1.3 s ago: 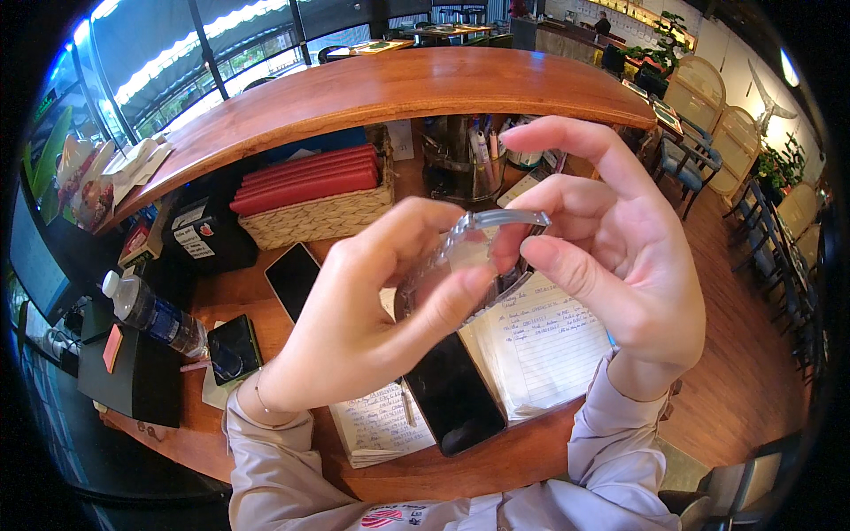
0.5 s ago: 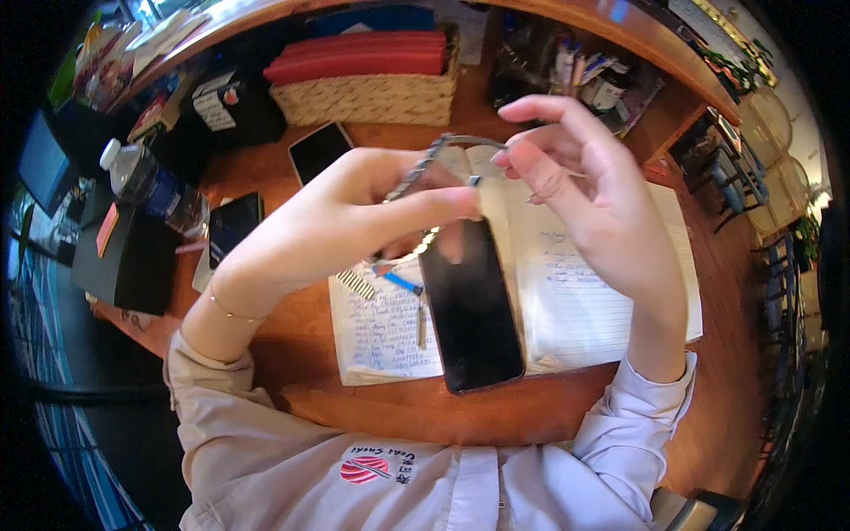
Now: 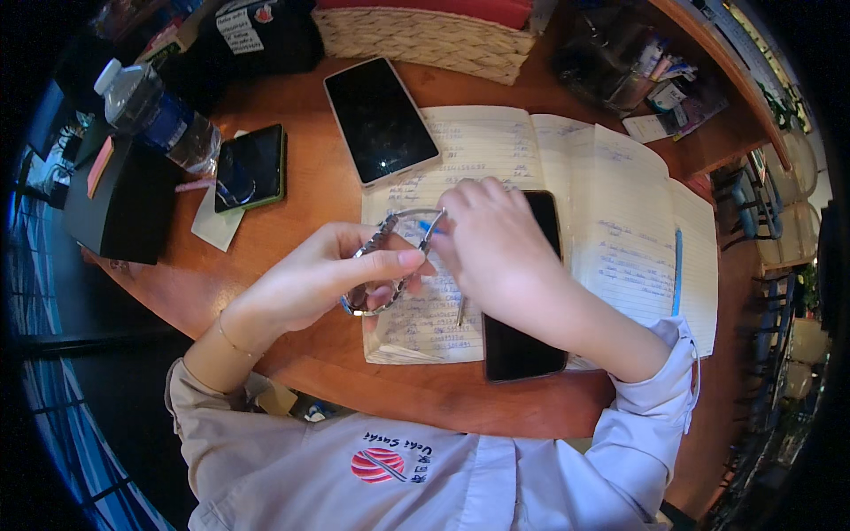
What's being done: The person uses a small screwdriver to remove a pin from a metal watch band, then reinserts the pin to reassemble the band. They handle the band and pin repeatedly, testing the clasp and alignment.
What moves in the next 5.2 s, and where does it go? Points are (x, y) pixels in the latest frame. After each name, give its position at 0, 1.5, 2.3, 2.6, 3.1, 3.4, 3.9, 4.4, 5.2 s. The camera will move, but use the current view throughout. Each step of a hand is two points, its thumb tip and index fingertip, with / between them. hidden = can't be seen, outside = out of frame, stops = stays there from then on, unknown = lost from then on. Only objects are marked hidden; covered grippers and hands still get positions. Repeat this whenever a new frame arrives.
silver metal-band wristwatch: (385, 255) (405, 301) (408, 305) (411, 307) (418, 294) (418, 296) (416, 296) (417, 297) (410, 295)
silver spring bar tool: (461, 309) (460, 290) (462, 286) (465, 284) (462, 288) (462, 300) (459, 296) (460, 307) (464, 307)
left hand: (420, 251)/(414, 284) (434, 315)/(452, 312) (435, 293)/(433, 334) (431, 302)/(455, 307) (423, 322)/(450, 277) (430, 319)/(457, 291) (429, 314)/(460, 292) (429, 314)/(449, 315) (432, 303)/(451, 317)
right hand: (440, 239)/(450, 223) (473, 285)/(466, 274) (462, 284)/(466, 273) (468, 284)/(474, 270) (478, 284)/(481, 275) (464, 308)/(465, 290) (459, 305)/(459, 282) (463, 314)/(455, 292) (476, 324)/(458, 297)

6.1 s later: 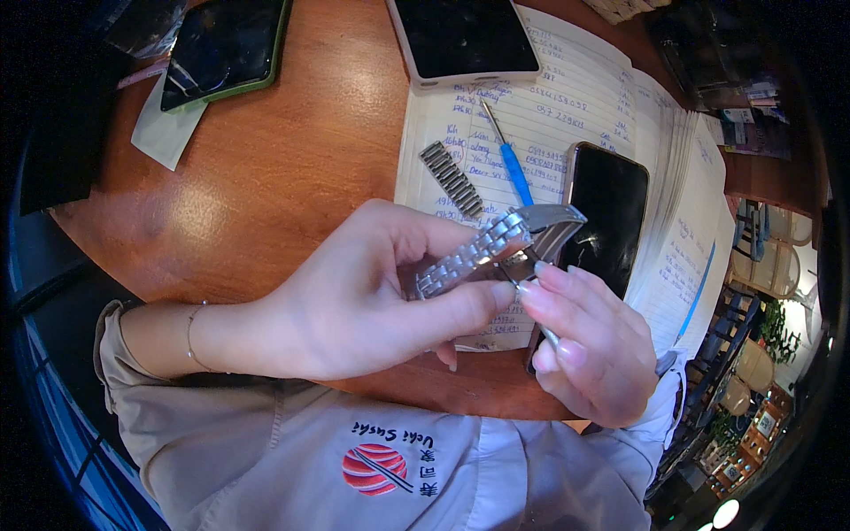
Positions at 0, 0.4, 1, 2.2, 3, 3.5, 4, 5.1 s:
silver metal-band wristwatch: (481, 255) (489, 272) (492, 273) (487, 265) (478, 252) (460, 238) (455, 247) (482, 273)
silver spring bar tool: (545, 329) (550, 342) (564, 342) (559, 338) (611, 304) hidden hidden hidden
left hand: (501, 306)/(515, 262) (503, 331)/(524, 290) (504, 337)/(520, 267) (494, 326)/(497, 273) (514, 316)/(518, 251) (462, 261)/(484, 217) (473, 259)/(486, 247) (466, 287)/(458, 279)
right hand: (523, 359)/(555, 338) (519, 374)/(568, 380) (528, 377)/(594, 359) (531, 370)/(574, 346) (575, 302)/(546, 274) (578, 280)/(562, 255) (534, 326)/(537, 304) (607, 218)/(597, 186)

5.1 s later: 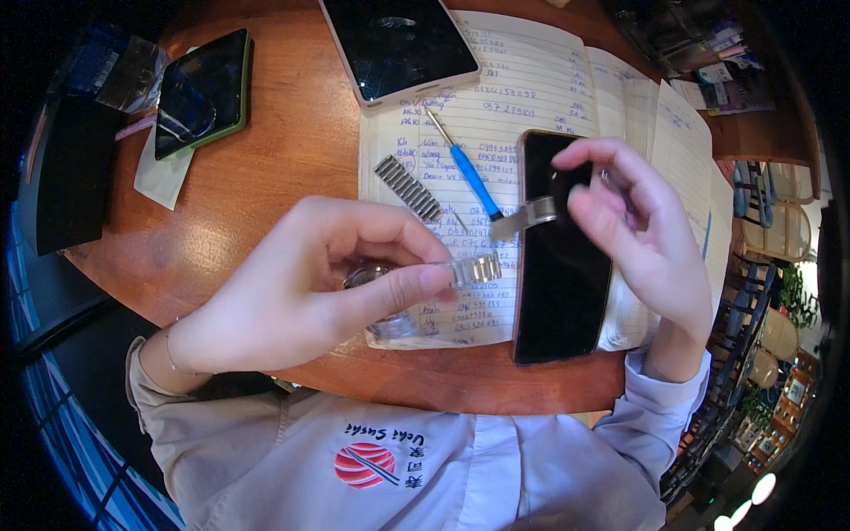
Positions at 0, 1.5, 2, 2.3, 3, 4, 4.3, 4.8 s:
silver metal-band wristwatch: (452, 272) (445, 273) (448, 271) (448, 277) (444, 283) (406, 303) (413, 312) (392, 316)
small blue screwdriver: (467, 169) (528, 320) (480, 331) (472, 327) (473, 346) (456, 285) (470, 300) (453, 314)
left hand: (435, 287)/(432, 281) (401, 332)/(434, 278) (377, 332)/(411, 300) (369, 340)/(398, 308) (369, 348)/(407, 303) (366, 337)/(389, 289) (368, 333)/(390, 297) (365, 316)/(390, 297)
right hand: (575, 202)/(565, 172) (506, 314)/(526, 295) (463, 326)/(468, 304) (457, 324)/(461, 296) (453, 326)/(457, 309) (448, 299)/(459, 280) (455, 310)/(459, 293) (444, 329)/(436, 304)

